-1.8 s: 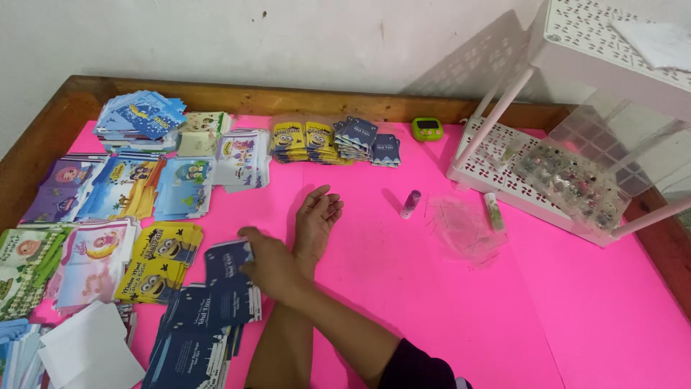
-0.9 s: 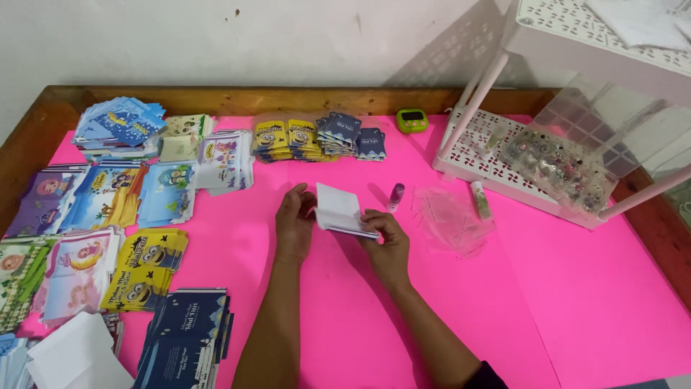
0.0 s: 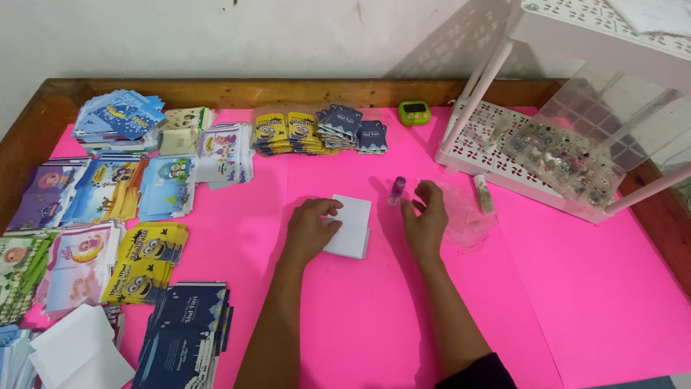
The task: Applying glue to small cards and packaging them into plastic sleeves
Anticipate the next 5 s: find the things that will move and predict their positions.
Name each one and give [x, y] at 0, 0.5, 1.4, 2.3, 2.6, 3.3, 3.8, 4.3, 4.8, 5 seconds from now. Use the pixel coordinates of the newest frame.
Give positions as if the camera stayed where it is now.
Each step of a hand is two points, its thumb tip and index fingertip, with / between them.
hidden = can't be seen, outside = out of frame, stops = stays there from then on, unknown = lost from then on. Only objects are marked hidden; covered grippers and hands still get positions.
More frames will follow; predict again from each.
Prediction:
purple and white glue stick: [396, 191] [396, 191] [378, 228] [370, 241] [371, 231] [375, 216] [354, 234] [337, 242] [339, 248] [348, 248]
left hand: [336, 225]/[340, 207] [366, 249]/[370, 241] [368, 264]/[360, 201] [365, 270]/[361, 205] [367, 271]/[362, 206] [341, 234]/[350, 200] [330, 225]/[336, 195] [329, 232]/[335, 198] stops
right hand: [405, 200]/[424, 182] [395, 200]/[408, 178] [375, 235]/[381, 199] [367, 255]/[362, 230] [368, 248]/[364, 223] [371, 227]/[370, 206] [351, 240]/[355, 216] [336, 248]/[333, 228] [341, 256]/[333, 235] [348, 259]/[340, 237]

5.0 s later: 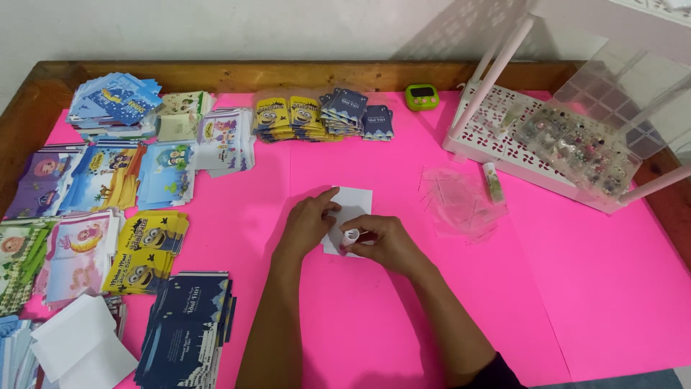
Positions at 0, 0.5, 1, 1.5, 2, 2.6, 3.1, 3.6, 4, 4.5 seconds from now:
purple and white glue stick: [349, 240] [366, 242] [379, 247] [394, 204] [405, 195] stops
left hand: [329, 221]/[337, 193] [331, 222]/[338, 195] [331, 222]/[339, 197] [332, 222]/[337, 196] [352, 270]/[364, 215] [351, 259]/[359, 219] [350, 257]/[359, 219] [354, 254]/[359, 225] [350, 244]/[356, 227] [349, 244]/[356, 224]
right hand: [348, 251]/[340, 228] [366, 254]/[358, 235] [389, 256]/[376, 246] [399, 219]/[395, 197] [401, 200]/[408, 185] [392, 240]/[386, 237] [373, 241]/[370, 234] [363, 237]/[370, 230] [370, 246]/[368, 238] [365, 240]/[365, 235]

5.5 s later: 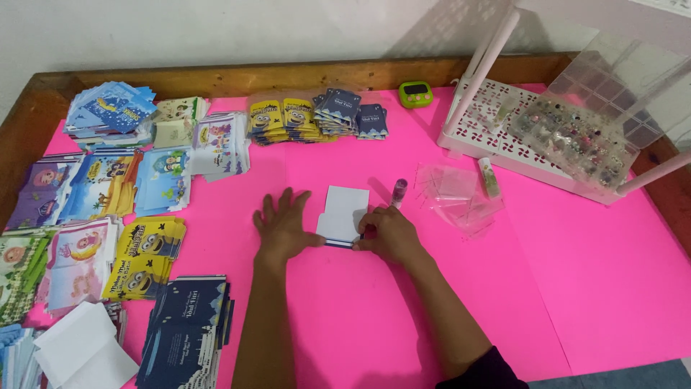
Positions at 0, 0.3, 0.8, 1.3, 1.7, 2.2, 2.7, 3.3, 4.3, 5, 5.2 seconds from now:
navy blue Idul Fitri envelope card: [342, 217] [342, 217] [343, 217] [343, 215] [339, 223] [341, 230] [338, 236] [337, 236] [338, 243] [336, 243] [338, 229]
left hand: [323, 244]/[308, 193] [317, 244]/[304, 194] [319, 243]/[307, 199] [319, 244]/[309, 198] [321, 245]/[316, 198] [319, 243]/[322, 216] [318, 212]/[318, 211] [320, 225]/[321, 222] [340, 225]/[340, 224] [337, 223]/[332, 223] [337, 214]/[331, 214]
right hand: [358, 247]/[362, 235] [360, 247]/[361, 214] [356, 250]/[358, 197] [356, 250]/[361, 185] [357, 249]/[356, 186] [365, 245]/[353, 234] [350, 255]/[346, 248] [351, 233]/[349, 219] [349, 227]/[350, 225] [350, 226]/[348, 219] [354, 208]/[349, 204]

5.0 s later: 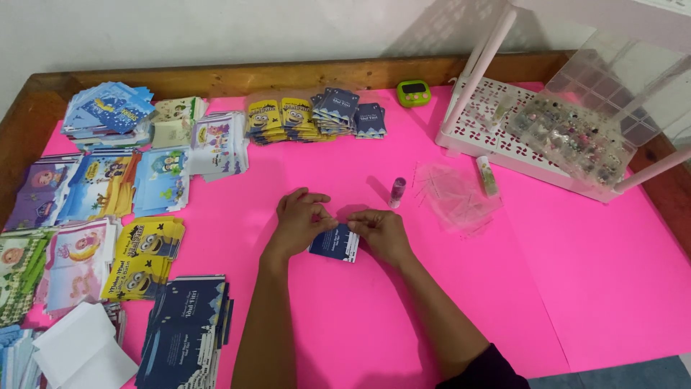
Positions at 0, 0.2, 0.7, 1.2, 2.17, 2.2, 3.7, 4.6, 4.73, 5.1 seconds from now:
navy blue Idul Fitri envelope card: [335, 242] [337, 229] [343, 213] [348, 210] [335, 209] stops
clear plastic sleeve: hidden hidden hidden hidden hidden hidden [468, 167] [344, 243] stops
left hand: [336, 222]/[331, 223] [336, 214]/[330, 213] [331, 200]/[326, 185] [337, 211]/[336, 208] [322, 194]/[326, 195] [323, 194]/[326, 195] [324, 194]/[327, 197] [313, 192]/[336, 211] [324, 197]/[336, 210] [337, 212]/[336, 215]
right hand: [349, 226]/[347, 218] [352, 207]/[347, 204] [355, 216]/[361, 194] [353, 213]/[355, 210] [444, 195]/[452, 182] [441, 194]/[450, 179] [460, 177]/[471, 177] [357, 216]/[362, 208] [357, 216]/[363, 209] [352, 218]/[369, 196]

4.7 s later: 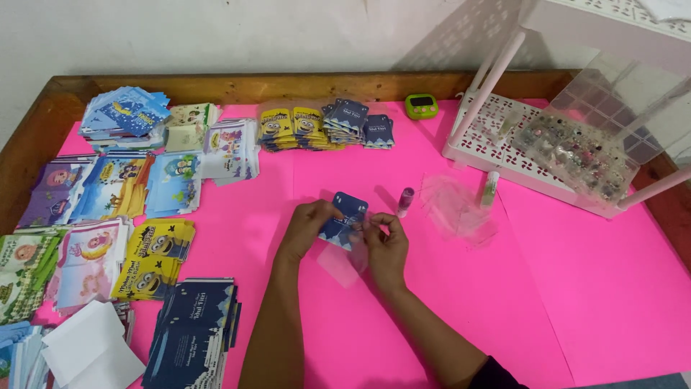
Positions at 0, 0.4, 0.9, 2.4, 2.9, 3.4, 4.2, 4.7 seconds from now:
navy blue Idul Fitri envelope card: [342, 220] [346, 220] [346, 215] [345, 197] [344, 201] [342, 206] stops
clear plastic sleeve: [347, 253] [348, 256] [338, 254] [350, 257] [356, 256] [357, 256] [356, 261] [356, 265]
left hand: [332, 204]/[343, 217] [344, 219]/[343, 222] [343, 217]/[343, 217] [334, 206]/[336, 197] [339, 213]/[327, 176] stops
right hand: [364, 224]/[370, 218] [358, 226]/[376, 205] [348, 233]/[357, 214] [347, 231]/[352, 225] [348, 228]/[357, 215] [349, 225]/[352, 219] [350, 227]/[359, 216] [349, 229]/[359, 213]

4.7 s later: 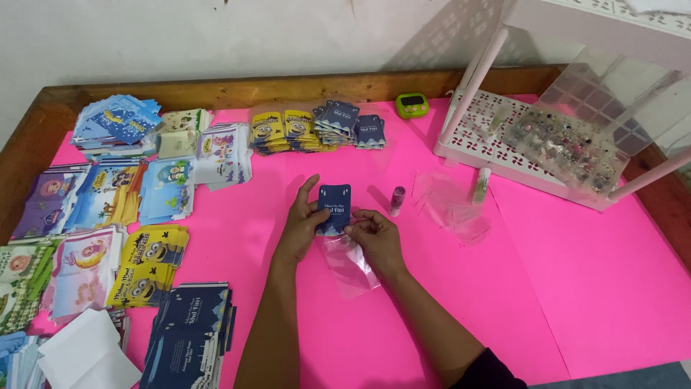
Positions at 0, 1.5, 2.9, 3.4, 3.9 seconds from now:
navy blue Idul Fitri envelope card: [333, 210] [334, 207] [338, 214] [336, 216] [340, 224]
clear plastic sleeve: [350, 265] [353, 262] [353, 256] [349, 252] [349, 250]
left hand: [329, 214]/[317, 177] [327, 212]/[318, 180] [341, 225]/[323, 175] [332, 216]/[328, 184] [334, 213]/[341, 192]
right hand: [342, 229]/[352, 213] [353, 220]/[364, 209] [350, 220]/[354, 213] [344, 231]/[345, 228] [339, 234]/[341, 229]

